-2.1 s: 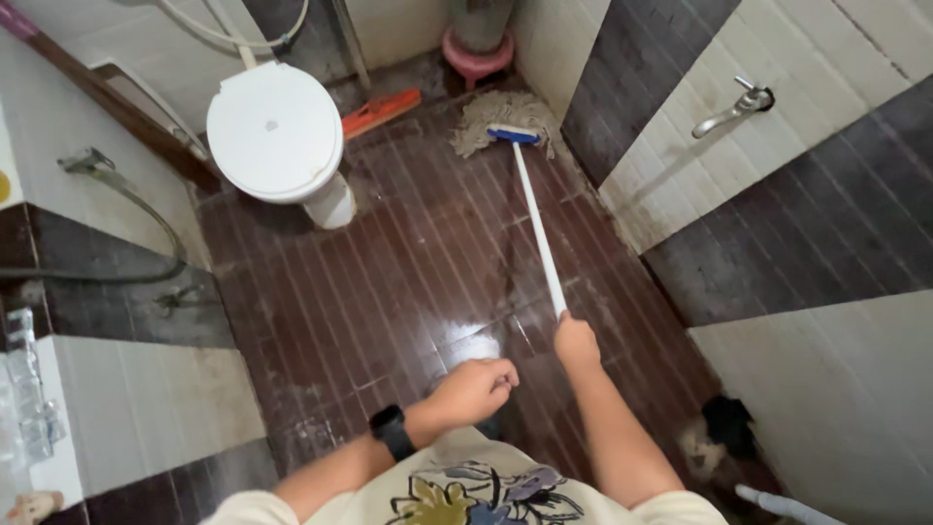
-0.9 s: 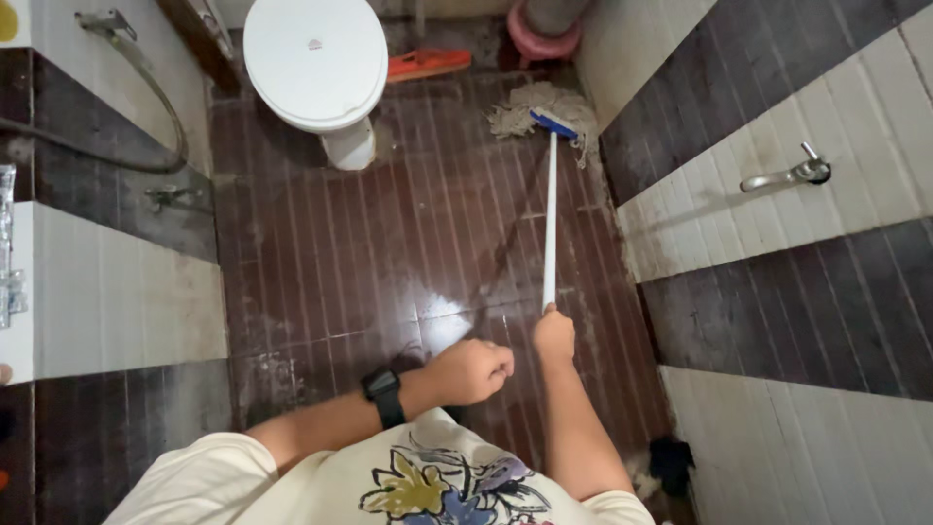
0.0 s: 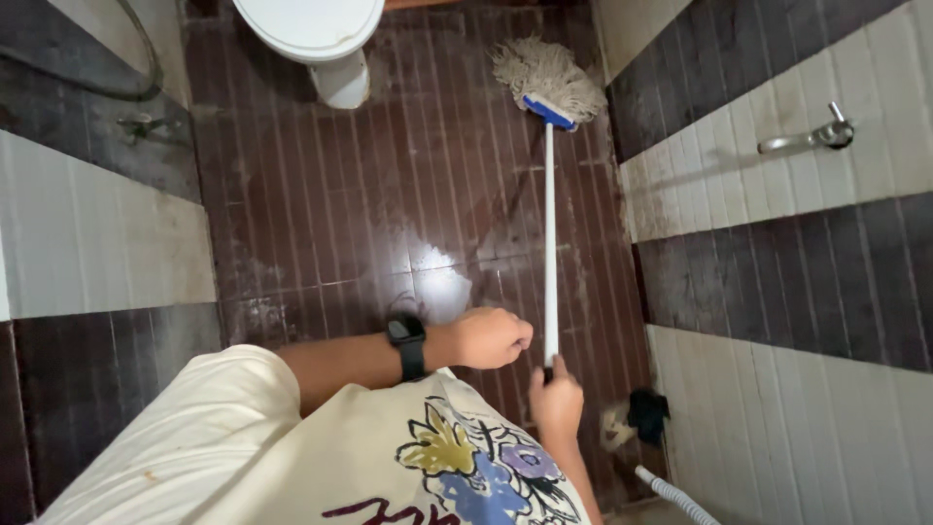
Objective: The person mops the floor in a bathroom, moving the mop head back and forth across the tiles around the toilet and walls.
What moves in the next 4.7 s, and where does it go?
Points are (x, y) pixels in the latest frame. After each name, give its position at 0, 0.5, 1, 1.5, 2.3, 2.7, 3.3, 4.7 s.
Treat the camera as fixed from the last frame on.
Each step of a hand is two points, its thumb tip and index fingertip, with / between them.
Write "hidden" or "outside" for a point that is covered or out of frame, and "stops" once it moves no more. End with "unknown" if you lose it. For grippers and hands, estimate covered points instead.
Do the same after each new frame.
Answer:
string mop with white handle and blue clamp: (550, 197) (559, 147) (550, 189) (563, 182) (571, 162) (567, 160) (589, 108) (576, 153)
left hand: (517, 346)/(520, 345) (508, 327)/(512, 325) (521, 339)/(524, 337) (519, 331)/(523, 329) (536, 317)/(555, 302) (540, 308)/(562, 286) (562, 219)/(564, 230) (559, 206)/(566, 214)
right hand: (538, 368)/(556, 353) (549, 260)/(561, 259) (535, 363)/(551, 345) (555, 334)/(570, 325) (543, 297)/(550, 290) (536, 303)/(546, 291) (570, 209)/(584, 199) (570, 193)/(562, 199)

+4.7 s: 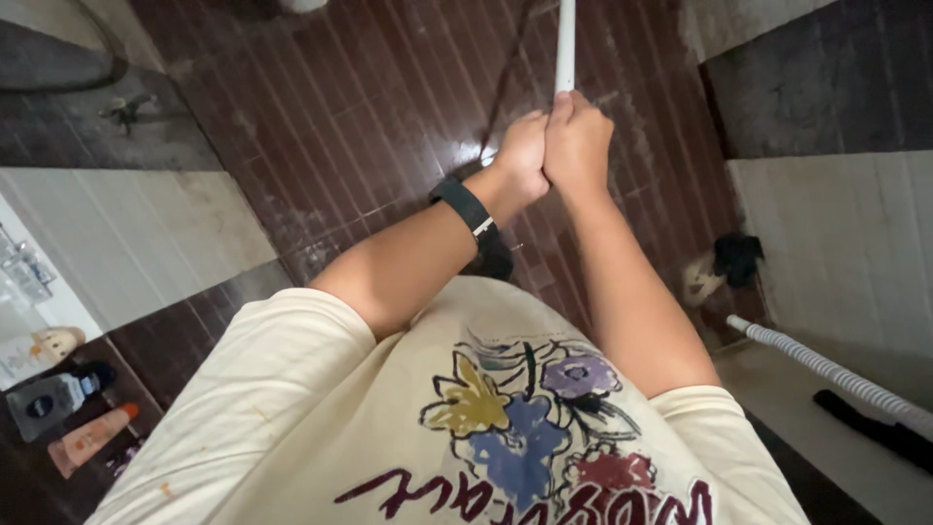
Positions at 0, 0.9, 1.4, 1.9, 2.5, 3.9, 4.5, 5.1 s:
string mop with white handle and blue clamp: (567, 26) (555, 29) outside outside (542, 9) outside (523, 38) (528, 21)
left hand: (560, 106)/(571, 115) (545, 217)/(551, 233) (558, 145)/(566, 153) (553, 144)/(564, 154) (548, 162)/(546, 173) (566, 78)/(576, 98) (519, 221)/(533, 235) (543, 204)/(562, 213)
right hand: (564, 91)/(558, 100) (540, 214)/(537, 210) (557, 134)/(552, 138) (548, 131)/(542, 140) (538, 179)/(516, 192) (559, 98)/(537, 108) (512, 242)/(510, 227) (528, 219)/(536, 213)

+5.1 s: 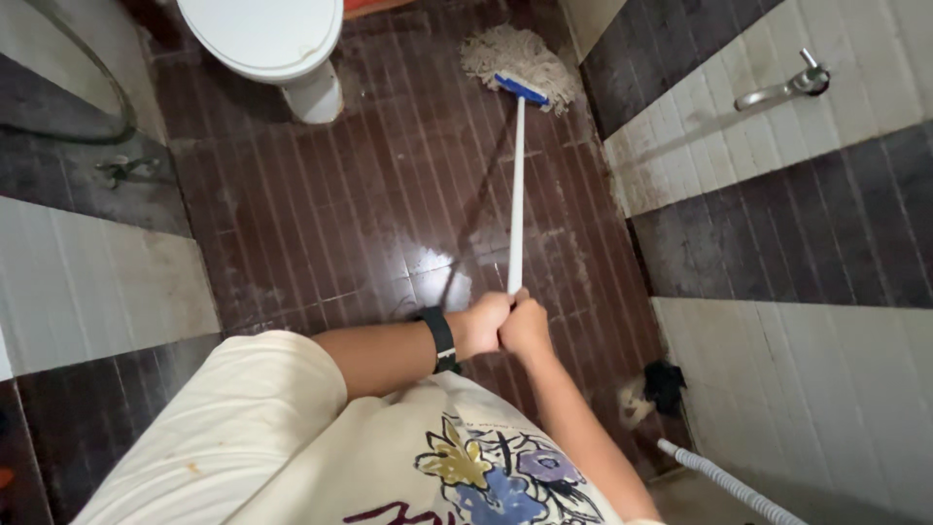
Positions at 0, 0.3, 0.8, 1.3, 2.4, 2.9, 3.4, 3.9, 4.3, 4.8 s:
string mop with white handle and blue clamp: (519, 160) (529, 131) (526, 152) (511, 172) (534, 147) (554, 121) (563, 113) (549, 171) (555, 139) (570, 116)
left hand: (517, 295)/(532, 304) (517, 235)/(529, 246) (550, 305)/(535, 279) (529, 329)/(510, 296) (552, 305)/(542, 269) (555, 261)/(552, 247) (569, 233)/(565, 224) (549, 330)/(537, 293) (545, 287)/(536, 263) (577, 227)/(572, 217)
right hand: (506, 304)/(513, 301) (510, 244)/(513, 242) (507, 299)/(511, 297) (483, 319)/(487, 315) (508, 289)/(510, 286) (513, 254)/(514, 253) (527, 224)/(534, 220) unknown

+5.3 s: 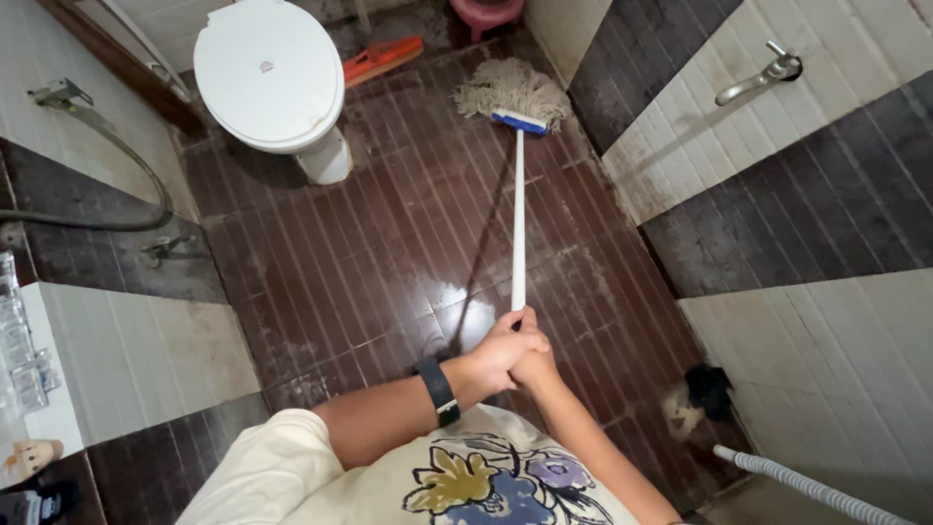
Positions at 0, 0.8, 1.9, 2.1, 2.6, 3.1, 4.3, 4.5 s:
string mop with white handle and blue clamp: (519, 187) (525, 129) (514, 236) (514, 234) (523, 234) (506, 230) (515, 219) (517, 223)
left hand: (543, 344)/(527, 310) (560, 227)/(553, 223) (530, 283)/(527, 274) (539, 253)/(533, 246) (543, 261)/(530, 247) (527, 306)/(504, 285) (534, 330)/(527, 309) (548, 353)/(533, 331)

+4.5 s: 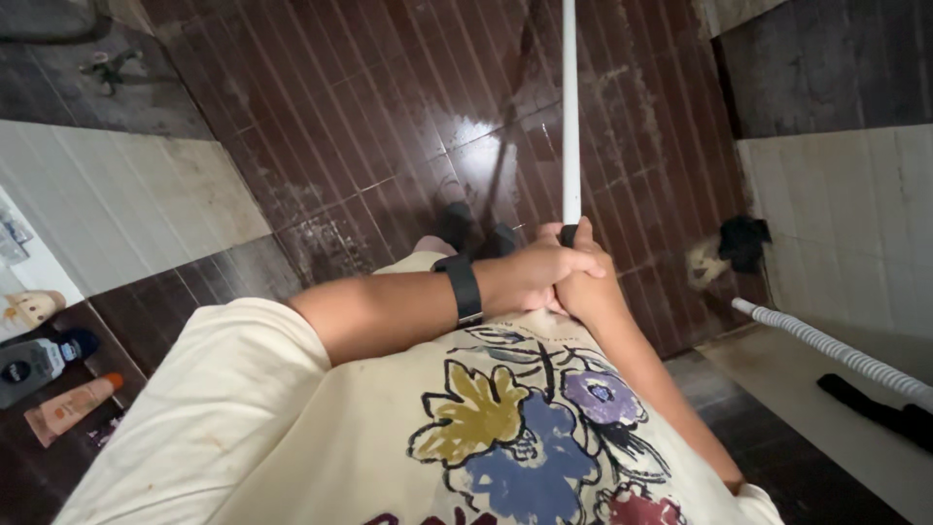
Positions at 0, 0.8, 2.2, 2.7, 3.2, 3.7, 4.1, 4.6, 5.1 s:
string mop with white handle and blue clamp: (570, 73) outside outside outside (480, 53) (474, 59) (477, 91) outside (455, 52)
left hand: (597, 270)/(578, 235) (602, 95)/(604, 116) (520, 193)/(520, 198) (528, 75)/(527, 86) (529, 191)/(528, 198) (530, 151)/(527, 158) (535, 161)/(530, 166) (599, 47)/(582, 32) (530, 129)/(528, 134)
right hand: (545, 243)/(551, 236) (567, 108)/(573, 109) (614, 161)/(634, 136) (494, 142)/(501, 99) (506, 323)/(505, 307) (484, 239)/(490, 236) (531, 349)/(531, 325) (595, 330)/(623, 273) (545, 275)/(556, 230)

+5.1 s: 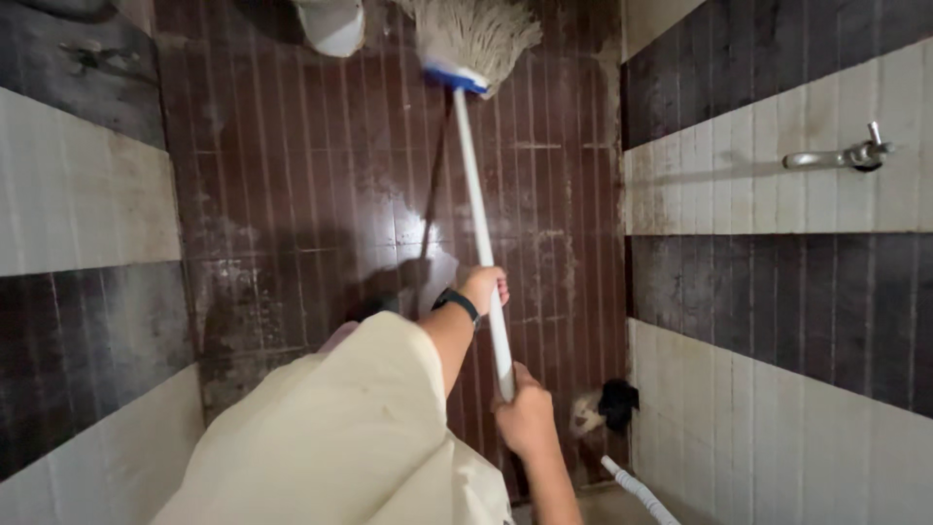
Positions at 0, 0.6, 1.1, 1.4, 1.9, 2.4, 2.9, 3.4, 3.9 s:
string mop with white handle and blue clamp: (474, 190) (468, 205) (470, 118) (470, 131) (479, 167) (476, 177) stops
left hand: (508, 264)/(505, 266) (503, 311)/(496, 299) (531, 214)/(526, 212) (532, 203)/(521, 193) (497, 209)/(493, 200) (493, 205)/(486, 192) stops
right hand: (498, 400)/(516, 362) (500, 440)/(520, 412) (520, 290)/(534, 266) (518, 255)/(526, 245) (485, 249)/(477, 235) (483, 242)/(473, 240) (489, 246)/(482, 240) stops

